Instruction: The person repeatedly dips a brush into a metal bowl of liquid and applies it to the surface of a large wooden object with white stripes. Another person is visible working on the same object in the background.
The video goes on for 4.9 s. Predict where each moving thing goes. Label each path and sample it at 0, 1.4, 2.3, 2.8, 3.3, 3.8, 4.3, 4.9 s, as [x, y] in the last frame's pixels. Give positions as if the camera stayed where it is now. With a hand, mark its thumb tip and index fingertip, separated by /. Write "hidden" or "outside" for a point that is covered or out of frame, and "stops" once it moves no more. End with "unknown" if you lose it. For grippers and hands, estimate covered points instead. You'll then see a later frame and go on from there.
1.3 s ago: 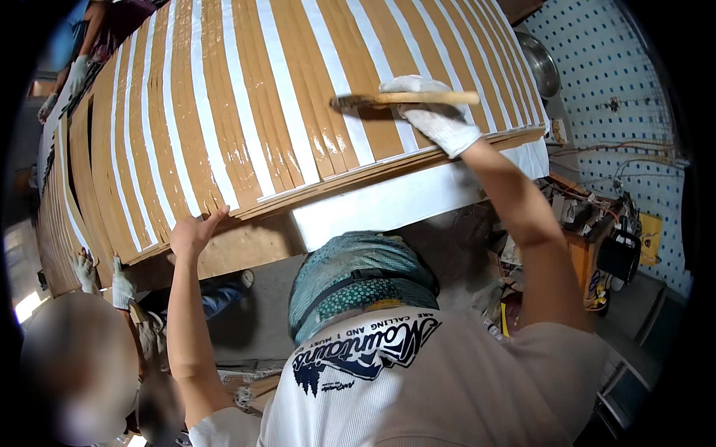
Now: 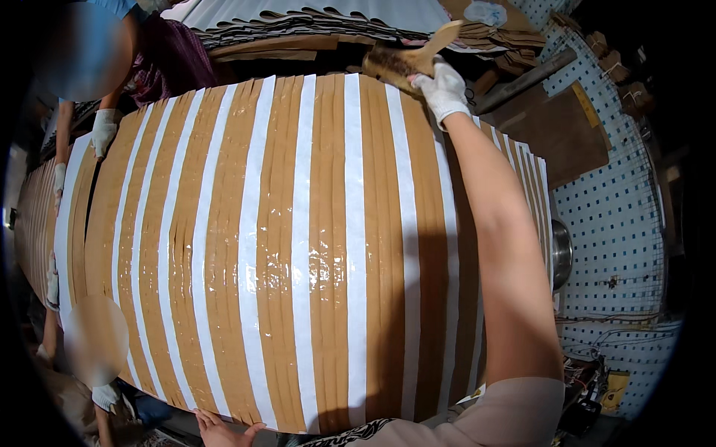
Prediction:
wide wooden-handled brush: [407, 64] [242, 46] [428, 114] [387, 102] [216, 142] [498, 250] [224, 175] [440, 270]
left hand: [258, 425]/[202, 407] [274, 423]/[219, 411] [263, 423]/[201, 407] [270, 424]/[206, 412] [270, 418]/[208, 408] [257, 414]/[200, 402] [247, 429]/[210, 406] [237, 424]/[201, 403]
right hand: [411, 77]/[427, 65] [233, 60]/[259, 47] [426, 103]/[430, 106] [379, 92]/[382, 97] [207, 148]/[227, 136] [508, 240]/[508, 242] [210, 184]/[224, 180] [443, 265]/[460, 245]

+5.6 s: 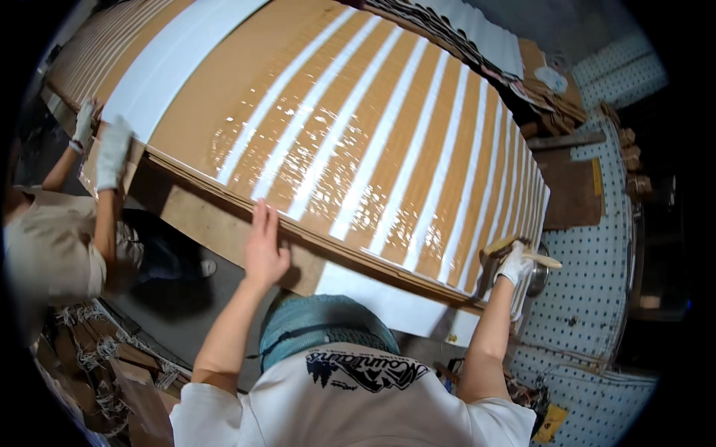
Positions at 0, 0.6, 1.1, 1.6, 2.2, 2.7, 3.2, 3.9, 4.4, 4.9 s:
wide wooden-handled brush: [512, 249] [287, 84] [487, 248] [491, 227] [237, 120] [409, 215] [336, 157] [274, 166] [383, 210] [473, 258]
left hand: [278, 246]/[272, 206] [275, 245]/[276, 209] [276, 242]/[271, 204] [268, 245]/[261, 211] [244, 220]/[232, 187] [238, 217]/[228, 183] [224, 207]/[210, 178] [248, 245]/[232, 216] [313, 270]/[310, 241] [358, 249]/[330, 234]
right hand: [518, 241]/[520, 242] [279, 83]/[298, 87] [487, 246]/[495, 243] [497, 218]/[512, 203] [233, 108]/[241, 85] [409, 210]/[422, 190] [334, 143]/[346, 118] [270, 161]/[273, 136] [375, 213]/[383, 188] [470, 259]/[479, 239]

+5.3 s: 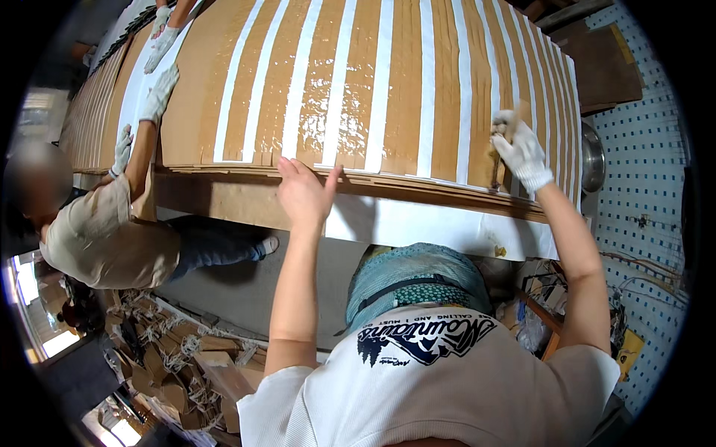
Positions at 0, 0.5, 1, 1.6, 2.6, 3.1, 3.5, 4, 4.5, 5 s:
wide wooden-handled brush: [502, 143] [316, 63] [511, 131] [506, 122] [558, 178] [582, 177] [582, 162] [579, 181] [589, 180] [579, 115]
left hand: [336, 169]/[292, 161] [332, 171]/[291, 161] [328, 174]/[288, 163] [366, 183]/[351, 173] [497, 216]/[503, 197] [526, 189]/[517, 168] [520, 193]/[509, 173] [523, 192]/[514, 171] [526, 190]/[513, 175] [421, 169]/[406, 170]
right hand: [497, 134]/[499, 116] [305, 60]/[313, 50] [520, 123]/[529, 112] [504, 115]/[504, 99] [564, 173]/[565, 168] [587, 178]/[584, 173] [584, 165]/[585, 161] [587, 176]/[585, 182] [599, 175]/[594, 175] [591, 107]/[583, 104]

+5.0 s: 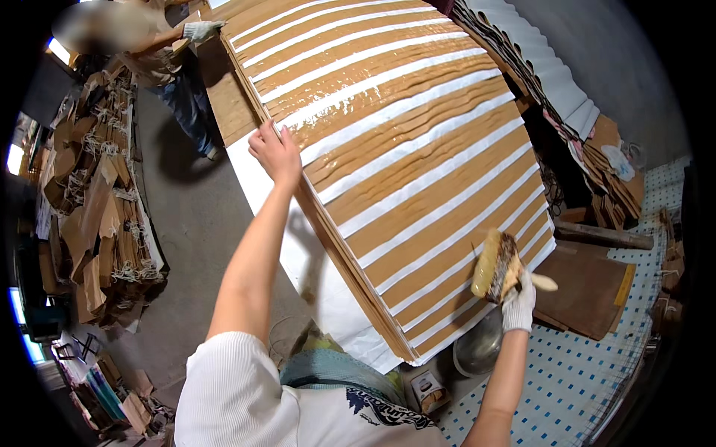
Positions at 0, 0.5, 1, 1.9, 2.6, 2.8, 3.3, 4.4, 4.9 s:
wide wooden-handled brush: [506, 268] [398, 110] [463, 63] [501, 71] [505, 90] [502, 71] [398, 108] [363, 155] [370, 176]
left hand: [290, 132]/[281, 123] [272, 120]/[271, 108] [258, 122]/[257, 112] [248, 123]/[249, 113] [249, 122]/[250, 114] [258, 119]/[258, 111] [267, 125]/[266, 112] [303, 162]/[282, 132] [298, 174]/[278, 128]
right hand: [525, 270]/[520, 262] [405, 119]/[409, 103] [458, 74]/[458, 82] [494, 72]/[501, 78] [499, 92]/[507, 102] [494, 72]/[501, 78] [396, 122]/[403, 120] [373, 172]/[373, 158] [376, 187]/[379, 188]

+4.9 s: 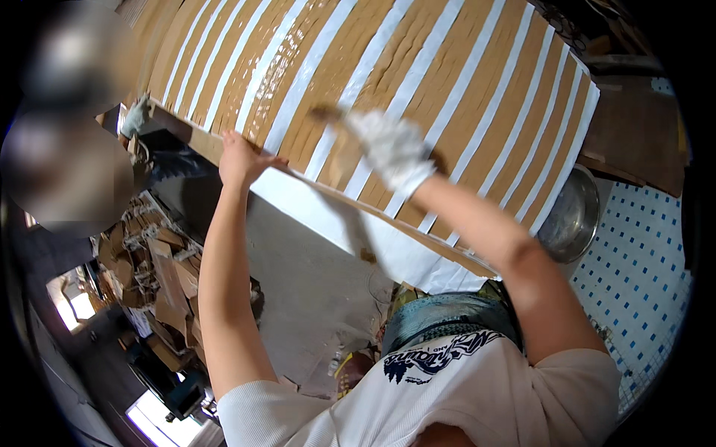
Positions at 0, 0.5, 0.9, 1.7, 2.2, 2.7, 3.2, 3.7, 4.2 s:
wide wooden-handled brush: [340, 127] outside outside outside outside outside outside outside [547, 52]
left hand: [282, 166]/[237, 140] [274, 174]/[224, 140] [271, 181]/[221, 143] [269, 182]/[222, 144] [271, 186]/[223, 145] [275, 184]/[224, 137] [286, 181]/[227, 138] [286, 180]/[227, 142] [280, 178]/[225, 142]
right hand: [353, 135]/[359, 132] outside/[434, 14] outside/[406, 4] outside outside outside outside outside [543, 44]/[555, 47]

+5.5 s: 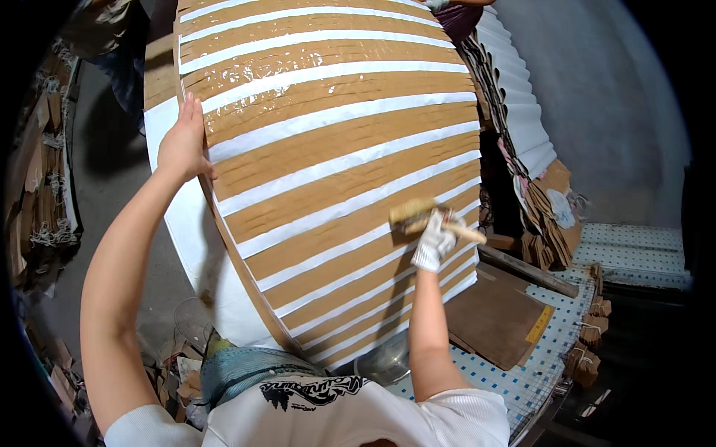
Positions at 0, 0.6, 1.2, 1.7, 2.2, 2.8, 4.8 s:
wide wooden-handled brush: [425, 218] [383, 32] [390, 201] [399, 153] [310, 30] [373, 272] [296, 247]
left hand: [208, 178]/[194, 99] [215, 179]/[201, 103] [217, 172]/[202, 98] [207, 166]/[206, 95] [195, 146]/[208, 97] [187, 137]/[193, 88] [214, 191]/[212, 165]
right hand: [437, 212]/[448, 213] [394, 8]/[402, 21] [410, 194]/[419, 196] [413, 130]/[415, 139] [321, 14]/[338, 12] [372, 260]/[383, 254] [283, 252]/[300, 248]

